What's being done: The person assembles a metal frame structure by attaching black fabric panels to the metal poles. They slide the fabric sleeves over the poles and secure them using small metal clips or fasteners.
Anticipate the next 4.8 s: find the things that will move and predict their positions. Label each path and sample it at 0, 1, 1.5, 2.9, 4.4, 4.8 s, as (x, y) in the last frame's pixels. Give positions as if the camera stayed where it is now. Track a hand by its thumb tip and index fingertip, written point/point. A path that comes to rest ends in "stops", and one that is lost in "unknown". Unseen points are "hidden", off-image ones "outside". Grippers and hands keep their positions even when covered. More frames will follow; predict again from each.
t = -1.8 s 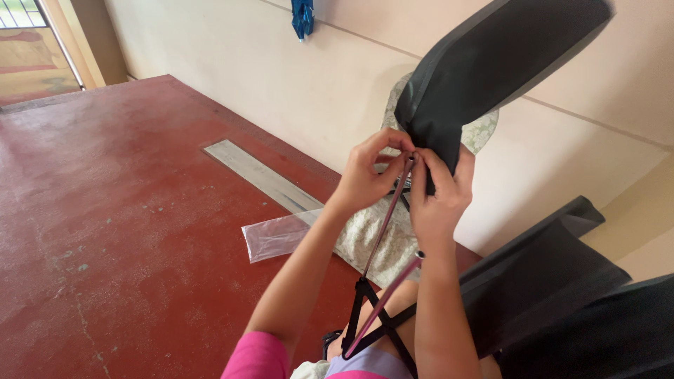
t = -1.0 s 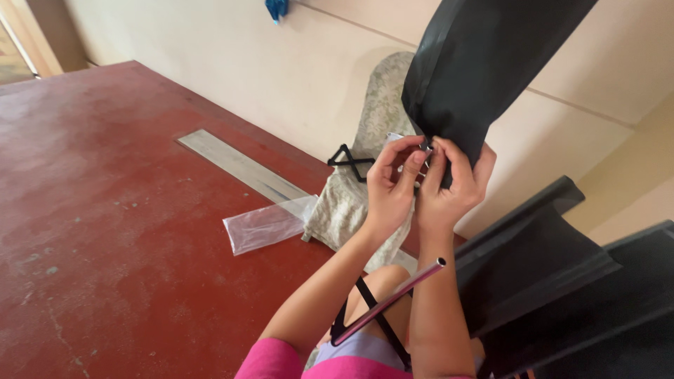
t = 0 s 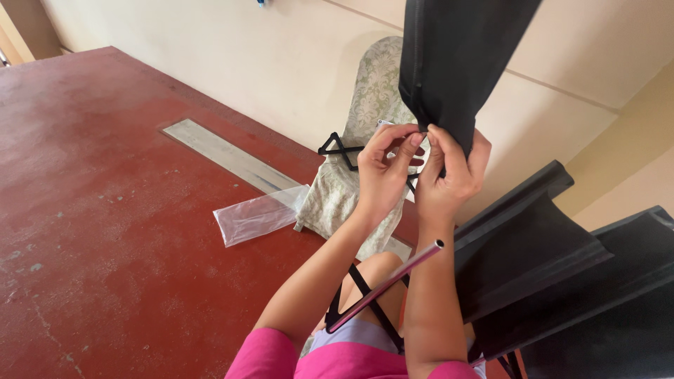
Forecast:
left hand: (419, 138)/(422, 128) (419, 137)/(418, 129) (407, 131)/(410, 119) (413, 126)/(414, 110) (404, 121)/(409, 115) (405, 113)/(408, 117)
right hand: (431, 132)/(434, 127) (432, 144)/(436, 146) (451, 128)/(470, 133) (464, 128)/(473, 125) (461, 127)/(472, 128) (458, 127)/(469, 127)

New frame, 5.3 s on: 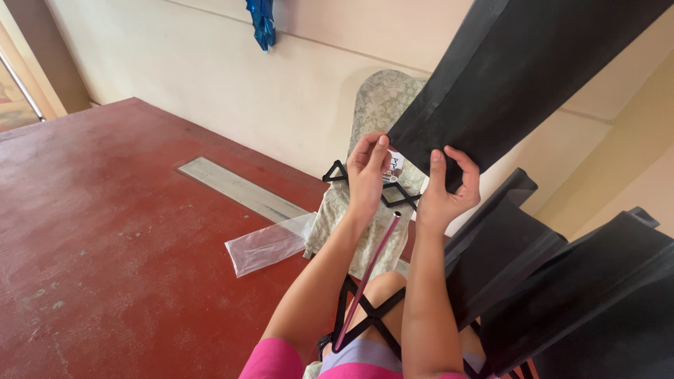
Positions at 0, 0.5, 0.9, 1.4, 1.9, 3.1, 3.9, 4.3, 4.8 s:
left hand: (383, 138)/(390, 138) (377, 136)/(384, 135) (380, 136)/(384, 136) (377, 137)/(385, 132) (383, 138)/(389, 139) (408, 125)/(403, 115) (399, 127)/(400, 124) (384, 127)/(383, 121) (376, 138)/(383, 125)
right hand: (437, 152)/(448, 153) (430, 155)/(442, 155) (440, 142)/(450, 141) (435, 147)/(445, 146) (445, 138)/(427, 145) (460, 130)/(465, 117) (467, 127)/(478, 115) (485, 118)/(503, 110) (479, 122)/(496, 112)

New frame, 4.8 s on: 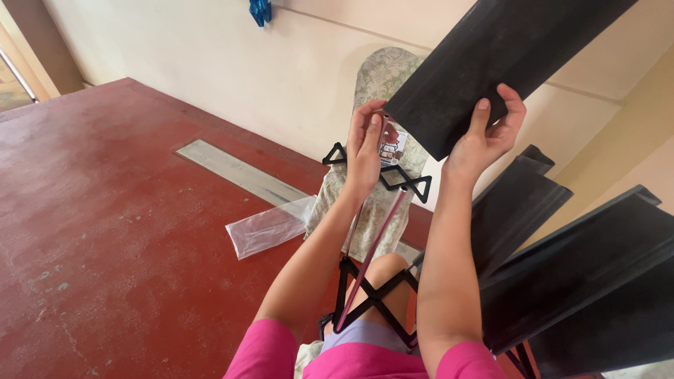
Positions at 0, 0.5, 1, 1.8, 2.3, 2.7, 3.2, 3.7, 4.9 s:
left hand: (376, 116)/(383, 103) (378, 117)/(386, 104) (380, 117)/(388, 104) (379, 117)/(388, 105) (378, 118)/(387, 106) (378, 117)/(387, 104) (378, 117)/(386, 108) (391, 115)/(389, 109) (468, 125)/(464, 118)
right hand: (482, 100)/(500, 89) (479, 102)/(497, 93) (477, 104)/(496, 94) (470, 108)/(487, 97) (467, 110)/(482, 98) (468, 107)/(485, 96) (475, 105)/(492, 95) (458, 107)/(469, 94) (476, 130)/(480, 118)

